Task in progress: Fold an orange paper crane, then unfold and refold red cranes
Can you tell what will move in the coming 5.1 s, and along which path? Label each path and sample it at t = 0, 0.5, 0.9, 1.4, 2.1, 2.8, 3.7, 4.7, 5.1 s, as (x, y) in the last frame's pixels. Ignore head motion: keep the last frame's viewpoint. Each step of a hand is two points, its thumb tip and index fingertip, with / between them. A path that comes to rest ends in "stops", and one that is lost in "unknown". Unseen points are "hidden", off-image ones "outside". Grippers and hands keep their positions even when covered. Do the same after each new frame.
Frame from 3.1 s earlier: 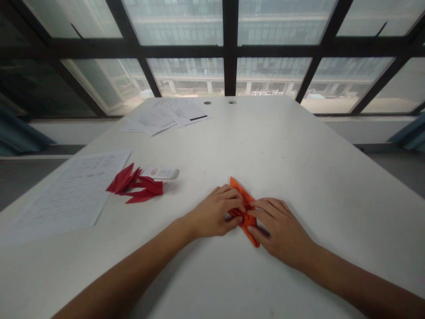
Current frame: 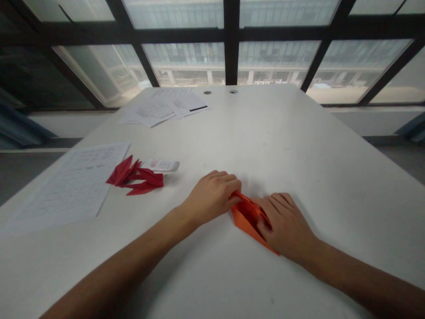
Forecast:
orange origami paper: (248, 217) (246, 216) (241, 217) (242, 216) (245, 203) (249, 202) (252, 202) (258, 198) (255, 214)
left hand: (238, 196)/(234, 197) (235, 191)/(237, 186) (235, 191)/(237, 188) (236, 203)/(239, 190) (237, 193)/(236, 168) (245, 204)/(243, 178) (250, 201)/(243, 170) (246, 196)/(238, 166) (251, 218)/(253, 199)
right hand: (263, 215)/(251, 204) (255, 222)/(245, 202) (248, 232)/(241, 208) (252, 228)/(243, 221) (250, 226)/(241, 210) (258, 209)/(256, 193) (262, 198)/(262, 186) (264, 192)/(264, 185) (261, 205)/(252, 204)

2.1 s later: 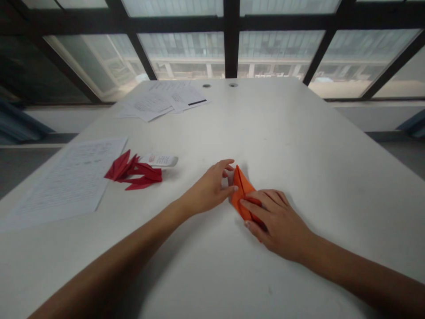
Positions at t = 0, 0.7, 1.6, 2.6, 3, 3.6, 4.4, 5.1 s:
orange origami paper: (244, 198) (248, 197) (251, 197) (257, 193) (254, 209) stops
left hand: (236, 188)/(235, 163) (244, 199)/(243, 173) (249, 195)/(243, 165) (246, 190)/(238, 161) (250, 213)/(252, 194) (247, 207)/(249, 202) (245, 206)/(249, 201) (245, 209)/(247, 206)
right hand: (248, 220)/(240, 205) (257, 203)/(255, 188) (261, 193)/(262, 181) (263, 187)/(263, 180) (260, 200)/(252, 199) (259, 208)/(254, 212) (254, 225)/(251, 214) (262, 214)/(271, 215)

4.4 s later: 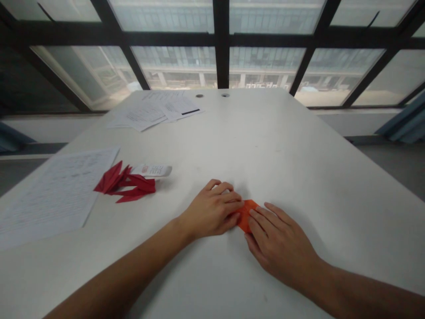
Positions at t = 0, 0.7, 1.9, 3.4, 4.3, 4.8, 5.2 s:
left hand: (239, 213)/(243, 208) (239, 216)/(241, 213) (240, 221)/(253, 219) (240, 228)/(241, 223) (243, 220)/(238, 221) (238, 217)/(244, 220) (235, 218)/(244, 219)
right hand: (249, 231)/(246, 220) (256, 220)/(265, 221) (256, 227)/(254, 228) (258, 222)/(255, 223) (256, 218)/(257, 222) (256, 217)/(252, 217) (261, 223)/(255, 228)

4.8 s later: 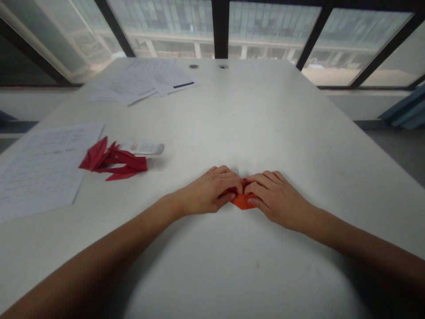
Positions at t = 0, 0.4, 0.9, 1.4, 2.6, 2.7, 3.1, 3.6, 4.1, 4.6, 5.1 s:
orange origami paper: (244, 195) (244, 194) (243, 191) (244, 190) (242, 181) stops
left hand: (232, 196)/(239, 199) (230, 197)/(238, 198) (230, 197)/(242, 182) (241, 199)/(241, 186) (234, 185)/(242, 164) (233, 183)/(243, 174) (229, 205)/(235, 195) (241, 194)/(232, 197) (241, 190)/(234, 191) (236, 193)/(237, 191) (236, 194)/(239, 171)
right hand: (251, 197)/(247, 196) (256, 201)/(249, 207) (248, 198)/(246, 181) (245, 199)/(246, 190) (260, 181)/(257, 186) (261, 184)/(254, 188) (252, 195)/(253, 198) (248, 190)/(251, 193) (250, 189)/(251, 187) (250, 188)/(249, 186) (250, 189)/(243, 172)

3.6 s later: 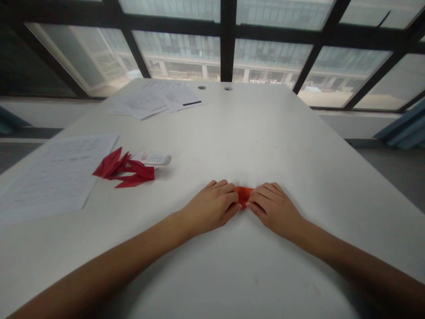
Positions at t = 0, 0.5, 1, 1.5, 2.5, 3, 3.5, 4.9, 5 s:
left hand: (241, 206)/(233, 209) (241, 203)/(235, 203) (236, 205)/(237, 203) (237, 206)/(240, 184) (237, 197)/(243, 190) (241, 205)/(243, 200) (242, 206)/(244, 203) (240, 204)/(237, 202) (240, 204)/(237, 202)
right hand: (248, 202)/(251, 206) (250, 201)/(251, 200) (250, 201)/(249, 199) (250, 202)/(244, 184) (251, 199)/(250, 203) (256, 199)/(252, 203) (258, 197)/(256, 203) (258, 198)/(255, 203) (262, 196)/(261, 202)

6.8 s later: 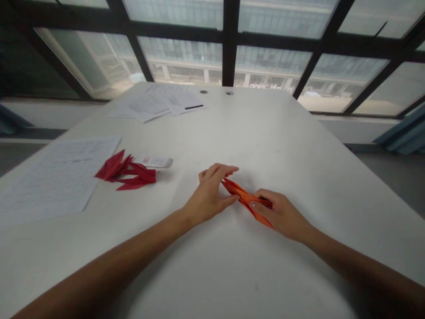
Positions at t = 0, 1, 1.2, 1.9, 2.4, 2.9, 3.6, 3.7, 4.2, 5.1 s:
orange origami paper: (247, 200) (249, 193) (250, 195) (249, 192) (251, 196) (250, 194) (251, 208) (251, 208) (253, 192) (256, 196)
left hand: (236, 195)/(237, 171) (252, 199)/(244, 181) (254, 204)/(250, 187) (249, 196)/(245, 180) (249, 199)/(246, 178) (252, 207)/(247, 188) (246, 216)/(257, 201) (247, 219)/(259, 203) (253, 204)/(247, 184) (255, 203)/(252, 194)
right hand: (250, 202)/(253, 211) (252, 197)/(252, 186) (252, 197)/(252, 189) (255, 195)/(253, 190) (255, 195)/(254, 192) (254, 195)/(251, 194) (262, 207)/(253, 215) (262, 206)/(253, 214) (256, 195)/(253, 197) (259, 196)/(266, 184)

